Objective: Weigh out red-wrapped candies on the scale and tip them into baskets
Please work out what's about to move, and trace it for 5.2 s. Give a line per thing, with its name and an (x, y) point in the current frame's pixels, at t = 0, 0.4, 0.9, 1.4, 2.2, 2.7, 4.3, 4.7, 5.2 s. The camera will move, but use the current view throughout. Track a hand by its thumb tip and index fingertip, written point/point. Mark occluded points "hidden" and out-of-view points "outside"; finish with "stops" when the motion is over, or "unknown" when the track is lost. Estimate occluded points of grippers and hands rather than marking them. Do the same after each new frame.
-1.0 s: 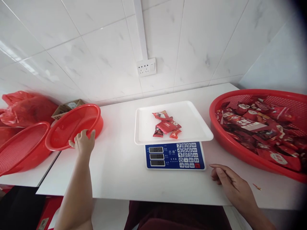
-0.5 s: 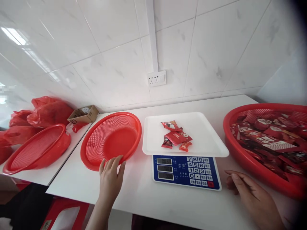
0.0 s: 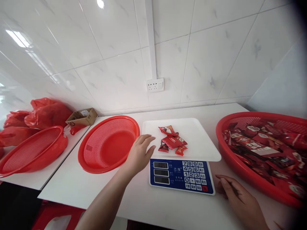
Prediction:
red and orange candy packet: (167, 130) (172, 130) (143, 135) (115, 139) stops
plain red candy packet: (171, 142) (171, 142) (171, 142) (164, 133) (113, 133) stops
small dark red candy packet: (164, 148) (164, 148) (164, 148) (164, 148) (161, 143) (128, 146) hidden hidden hidden
small orange-red candy: (181, 151) (181, 151) (181, 151) (181, 151) (181, 151) (181, 151) (153, 137) hidden hidden
left hand: (149, 148)/(151, 140) (166, 133)/(175, 130) (140, 131)/(142, 120) (159, 136)/(166, 131) (158, 146)/(165, 150) (124, 146)/(130, 145) (123, 166)/(128, 163) (121, 152)/(122, 145) (138, 153)/(136, 144)
right hand: (221, 179)/(217, 177) (221, 180)/(216, 177) (218, 181)/(214, 176) (221, 181)/(216, 177) (221, 181)/(216, 177) (220, 177)/(215, 173) (154, 140)/(147, 134) (218, 139)/(208, 127) unknown

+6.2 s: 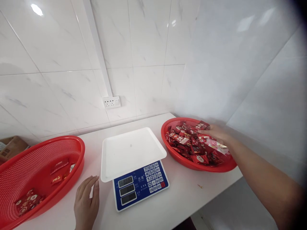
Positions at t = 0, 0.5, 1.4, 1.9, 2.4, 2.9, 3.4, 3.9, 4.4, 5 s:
dark red candy packet with white print: (202, 127) (186, 122) (125, 148) stops
red candy packet with white circles: hidden hidden hidden hidden hidden hidden hidden hidden (175, 132) (136, 149)
red candy packet with gold print: hidden hidden hidden hidden hidden hidden hidden hidden (181, 136) (156, 151)
left hand: (97, 184)/(98, 178) (97, 184)/(99, 179) (96, 184)/(100, 181) (95, 185)/(98, 181) (96, 183)/(98, 180) (95, 183)/(96, 180) (93, 183)/(95, 180) (92, 183)/(95, 181) stops
right hand: (196, 131)/(197, 129) (180, 128)/(181, 127) (134, 142)/(132, 137) (183, 129)/(180, 123) unknown

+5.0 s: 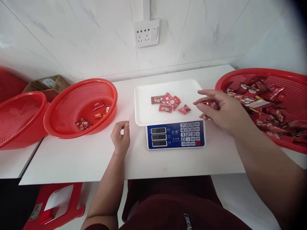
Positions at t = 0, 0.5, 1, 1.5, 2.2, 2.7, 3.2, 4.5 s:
red candy packet with gold print: (211, 105) (191, 150) (186, 142) (170, 114) stops
left hand: (126, 124)/(129, 124) (187, 163)/(184, 152) (184, 145)/(184, 136) (158, 112)/(155, 102) (141, 128)/(139, 120) (153, 120)/(155, 111) (173, 105)/(177, 99) (158, 105)/(163, 98)
right hand: (196, 105)/(195, 94) (191, 142)/(188, 137) (198, 137)/(194, 130) (203, 113)/(199, 101) (211, 128)/(205, 124) (216, 135)/(207, 132) (217, 136)/(207, 133) (188, 110)/(178, 105)

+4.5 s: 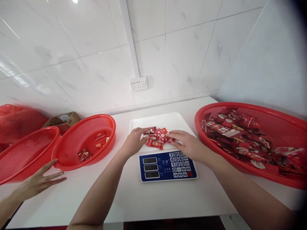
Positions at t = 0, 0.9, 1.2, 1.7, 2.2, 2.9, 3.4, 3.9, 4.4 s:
red plastic basket: (25, 155) (25, 155) (59, 144) (76, 133) (91, 149) stops
dark red candy packet with white print: (150, 130) (150, 130) (150, 130) (150, 130) (150, 130) (150, 130) (151, 131) (152, 133) (142, 127)
small red candy packet: (146, 140) (146, 140) (146, 140) (146, 140) (146, 140) hidden hidden hidden (136, 126)
left hand: (147, 137)/(151, 130) (126, 141)/(125, 134) (97, 143)/(90, 138) (94, 141)/(91, 138) (123, 150)/(119, 145) (150, 144)/(153, 130) (147, 137)/(151, 128) (150, 135)/(150, 133) (139, 130)/(138, 129)
right hand: (173, 141)/(164, 136) (185, 149)/(179, 145) (183, 155)/(178, 151) (179, 159)/(174, 154) (179, 158)/(174, 154) (187, 159)/(181, 154) (188, 152)/(183, 148) (173, 144)/(168, 140) (165, 139)/(160, 136)

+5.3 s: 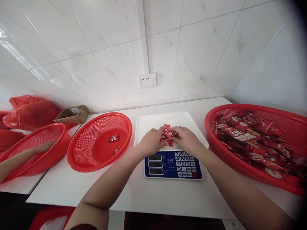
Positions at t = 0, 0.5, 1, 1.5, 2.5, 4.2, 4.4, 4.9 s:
red candy packet with white circles: (168, 134) (172, 132) (173, 130) (147, 119) (96, 128) stops
red candy packet with gold print: (168, 142) (165, 140) (128, 133) hidden hidden hidden hidden hidden
handful of red candy packets: hidden hidden hidden hidden hidden hidden (264, 143) (274, 117)
left hand: (166, 144)/(166, 129) (166, 144)/(168, 132) (132, 134)/(134, 125) (120, 147)/(120, 143) (122, 155)/(124, 149) (137, 144)/(136, 137) (141, 143)/(140, 137) (143, 146)/(143, 140)
right hand: (171, 137)/(167, 132) (174, 137)/(171, 127) (172, 134)/(170, 125) (142, 125)/(139, 115) (164, 130)/(162, 134) unknown

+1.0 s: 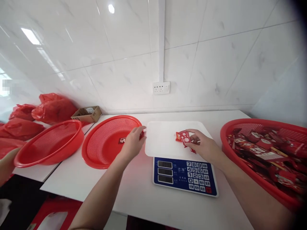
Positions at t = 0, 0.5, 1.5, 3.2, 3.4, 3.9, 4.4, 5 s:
red candy packet with white circles: (185, 138) (159, 124) (108, 127) stops
handful of red candy packets: hidden hidden hidden hidden (293, 166) outside (180, 133) (186, 130)
left hand: (144, 137)/(147, 128) (132, 148)/(132, 144) (133, 156)/(135, 150) (149, 147)/(148, 140) (154, 146)/(152, 140) (156, 149)/(156, 143) (158, 154)/(160, 149) (156, 156)/(159, 151)
right hand: (185, 142)/(183, 132) (156, 129)/(154, 119) (176, 137)/(174, 140) unknown

